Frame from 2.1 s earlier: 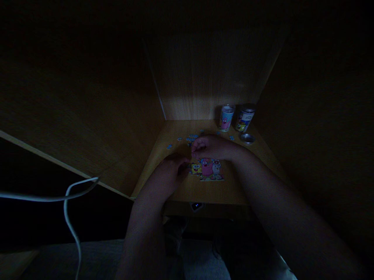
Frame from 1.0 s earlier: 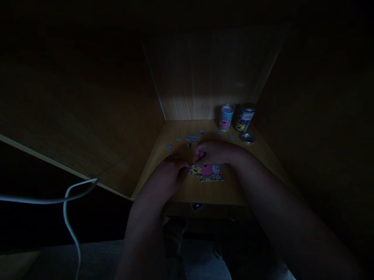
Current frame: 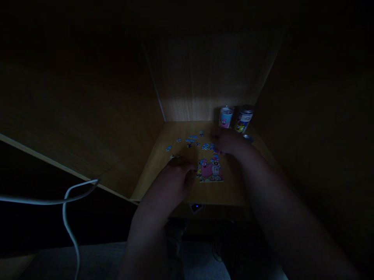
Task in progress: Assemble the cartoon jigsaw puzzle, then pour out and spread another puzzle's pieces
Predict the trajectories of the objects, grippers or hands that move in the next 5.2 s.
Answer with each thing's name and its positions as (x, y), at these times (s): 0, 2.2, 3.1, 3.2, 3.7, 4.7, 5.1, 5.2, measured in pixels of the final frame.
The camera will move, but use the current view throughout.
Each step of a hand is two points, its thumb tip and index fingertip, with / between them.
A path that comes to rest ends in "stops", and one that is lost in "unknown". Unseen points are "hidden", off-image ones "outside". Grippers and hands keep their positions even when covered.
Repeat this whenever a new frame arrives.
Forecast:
left hand: (193, 173)/(198, 174) (202, 181)/(214, 176) unknown
right hand: (207, 135)/(214, 150) (216, 159)/(216, 158) (218, 138)/(217, 139) (220, 135)/(219, 136) (221, 139)/(224, 139) (218, 152)/(219, 152) (207, 141)/(204, 138) (205, 141)/(202, 139)

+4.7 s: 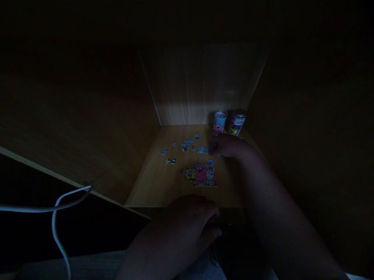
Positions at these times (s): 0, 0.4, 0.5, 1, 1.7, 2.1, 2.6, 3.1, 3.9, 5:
blue jigsaw piece: hidden (200, 143) (199, 143) (188, 150) (187, 154) (194, 157) (206, 160) (208, 162) stops
left hand: (215, 237)/(221, 223) (205, 192)/(208, 197) (199, 180)/(203, 185) (190, 158)/(183, 147) (186, 157)/(188, 152) (187, 158)/(187, 149) (212, 185)/(218, 180) (217, 191)/(219, 182) stops
right hand: (213, 155)/(214, 155) (202, 144)/(199, 142) (200, 145)/(198, 142) (189, 150)/(191, 151) (187, 154)/(190, 156) (195, 158)/(193, 157) (206, 158)/(205, 160) (207, 160)/(206, 161) (209, 163)/(206, 160) (208, 165)/(206, 161)

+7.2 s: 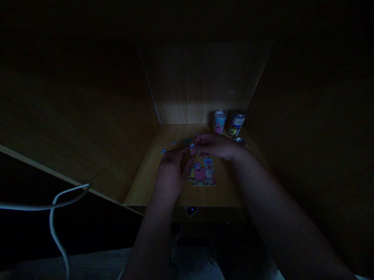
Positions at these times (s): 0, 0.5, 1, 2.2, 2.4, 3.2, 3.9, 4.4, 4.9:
pink and blue jigsaw piece: (192, 146) (190, 148) (189, 147) (189, 150) (190, 151) (205, 137) hidden hidden hidden
left hand: (191, 160)/(190, 149) (189, 158)/(189, 151) (189, 159)/(192, 154) (189, 159)/(192, 156) (189, 160)/(191, 156) (185, 158)/(188, 155) (177, 156)/(181, 154) stops
right hand: (192, 151)/(193, 149) (190, 151)/(191, 151) (190, 151)/(191, 151) (192, 153)/(191, 153) (191, 155)/(192, 156) (205, 136)/(205, 140) (223, 138)/(223, 134) unknown

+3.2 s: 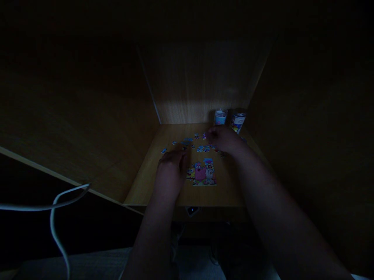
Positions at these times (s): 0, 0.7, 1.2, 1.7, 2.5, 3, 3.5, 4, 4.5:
left hand: (185, 158)/(188, 155) (177, 156)/(181, 153) (177, 155)/(181, 153) (177, 155)/(181, 153) (178, 156)/(182, 154) (175, 155)/(179, 153) (167, 153)/(169, 152) stops
right hand: (205, 135)/(205, 140) (223, 138)/(223, 133) unknown

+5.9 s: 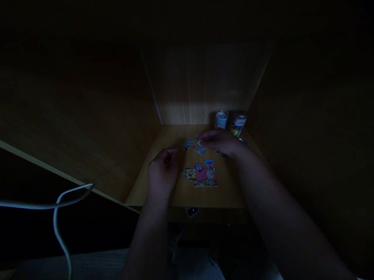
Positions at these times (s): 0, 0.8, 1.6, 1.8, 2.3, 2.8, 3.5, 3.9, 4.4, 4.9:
light blue patterned jigsaw piece: (199, 142) (192, 154) (197, 156) (198, 157) (200, 161) (199, 161) (203, 166) (201, 155) (212, 145) hidden
left hand: (175, 154)/(178, 152) (190, 160)/(190, 152) (190, 161)/(191, 159) (197, 168)/(198, 169) (198, 171)/(198, 173) (198, 171)/(197, 173) (197, 171)/(197, 173) (198, 170)/(197, 173) (174, 153)/(175, 159) (171, 154)/(172, 155)
right hand: (201, 144)/(198, 140) (193, 151)/(192, 154) (199, 156)/(197, 156) (200, 157)/(198, 157) (201, 160)/(201, 161) (202, 160)/(201, 161) (204, 165)/(204, 165) (202, 154)/(203, 156) (215, 142)/(213, 141) (222, 138)/(217, 134)

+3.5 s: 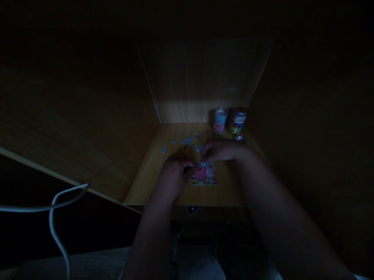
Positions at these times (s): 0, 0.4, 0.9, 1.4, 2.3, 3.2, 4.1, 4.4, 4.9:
light blue patterned jigsaw piece: (203, 164) (200, 154) (212, 143) hidden hidden hidden hidden hidden hidden
left hand: (197, 169)/(197, 171) (197, 169)/(196, 172) (173, 152)/(174, 158) (170, 153)/(171, 154) (172, 153)/(174, 154) (173, 153)/(175, 154) (174, 153)/(176, 154) (175, 153)/(177, 155) (177, 153)/(179, 155)
right hand: (204, 163)/(204, 163) (201, 153)/(203, 154) (214, 140)/(213, 139) (221, 136)/(216, 132) (216, 139)/(216, 132) (214, 141)/(216, 134) (215, 144)/(216, 136) (211, 148)/(213, 144) (205, 146)/(203, 144)

